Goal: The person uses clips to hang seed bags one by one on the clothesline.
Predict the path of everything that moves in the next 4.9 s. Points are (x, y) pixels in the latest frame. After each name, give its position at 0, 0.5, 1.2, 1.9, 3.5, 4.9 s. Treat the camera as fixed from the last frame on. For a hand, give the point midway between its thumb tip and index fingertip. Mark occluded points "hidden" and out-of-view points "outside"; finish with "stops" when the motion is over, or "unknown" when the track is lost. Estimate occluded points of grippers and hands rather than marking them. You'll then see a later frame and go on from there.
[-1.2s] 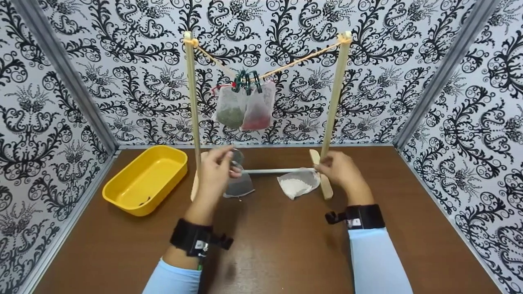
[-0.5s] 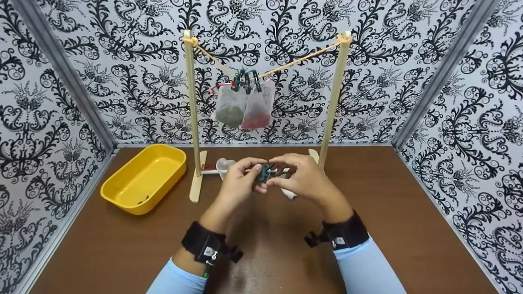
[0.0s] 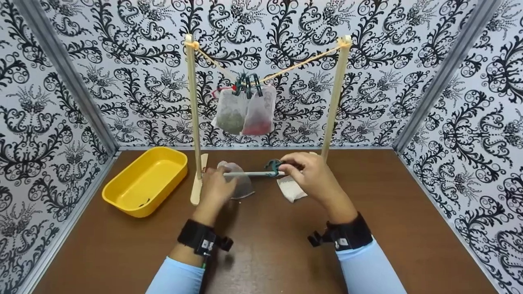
mesh bag of dark seeds: (239, 183) (237, 183) (208, 157) (207, 104) (232, 109) (218, 109)
dark green clip: (274, 167) (277, 168) (278, 169) (284, 152) (231, 79) (229, 78)
left hand: (235, 176) (231, 184) (201, 140) (201, 90) (219, 93) unknown
right hand: (280, 168) (284, 169) (286, 168) (293, 149) (235, 68) (326, 195)

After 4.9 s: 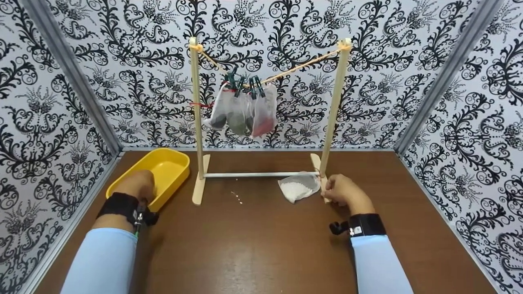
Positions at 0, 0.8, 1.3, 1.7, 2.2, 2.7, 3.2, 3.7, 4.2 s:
mesh bag of white seeds: (298, 187) (298, 187) (298, 187) (298, 187) (294, 195) (273, 198) (262, 195) (219, 149) (206, 100)
dark green clip: hidden (248, 170) (291, 173) (297, 168) (304, 162) (305, 162) (306, 162) (308, 156) (274, 83)
right hand: (327, 196) (323, 189) (293, 172) (300, 170) (310, 164) (312, 161) (313, 161) (317, 156) (292, 87)

